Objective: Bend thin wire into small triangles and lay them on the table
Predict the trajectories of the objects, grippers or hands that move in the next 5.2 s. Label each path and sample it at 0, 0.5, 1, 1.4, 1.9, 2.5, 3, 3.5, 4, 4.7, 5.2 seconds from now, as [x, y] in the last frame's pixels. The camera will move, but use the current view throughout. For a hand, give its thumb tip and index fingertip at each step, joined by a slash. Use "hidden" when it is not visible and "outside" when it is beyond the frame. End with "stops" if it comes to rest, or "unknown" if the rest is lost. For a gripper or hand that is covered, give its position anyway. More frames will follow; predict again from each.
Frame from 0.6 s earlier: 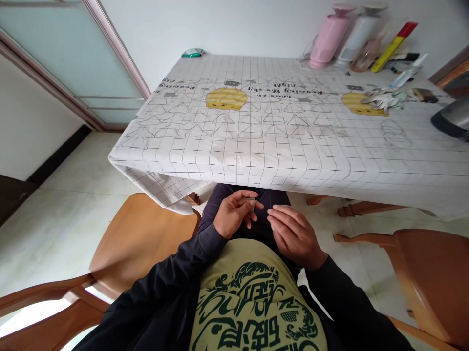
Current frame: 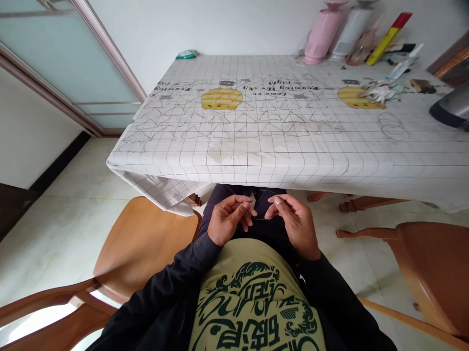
thin metal wire: [264, 214] [259, 215] [259, 221] [259, 219] [257, 214] [261, 223] [262, 222] [255, 215] [261, 208] [256, 208] [252, 208]
left hand: [252, 203]/[252, 202] [249, 202]/[251, 205] [253, 211]/[255, 216] [254, 215]/[257, 215] [250, 207]/[255, 205] [256, 214]/[258, 217] [252, 209]/[254, 212] [251, 208]/[250, 215] [250, 203]/[249, 206] [245, 205]/[243, 208] [239, 203]/[236, 212]
right hand: [275, 198]/[269, 201] [268, 205]/[268, 196] [260, 215]/[249, 210] [265, 208]/[259, 211] [258, 207]/[254, 203] [260, 209]/[255, 208] [263, 205]/[253, 201] [261, 214]/[247, 210] [268, 210]/[263, 186] [272, 196]/[266, 206] [268, 199]/[265, 210]

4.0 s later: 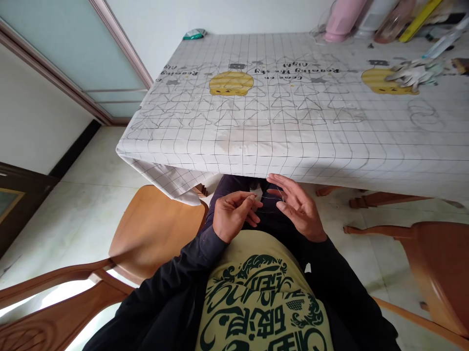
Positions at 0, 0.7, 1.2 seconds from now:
left hand: [260, 195]/[258, 198] [255, 196]/[252, 200] [249, 195]/[245, 203]
right hand: [278, 203]/[274, 178] [284, 188]/[276, 198] [280, 191]/[275, 203]

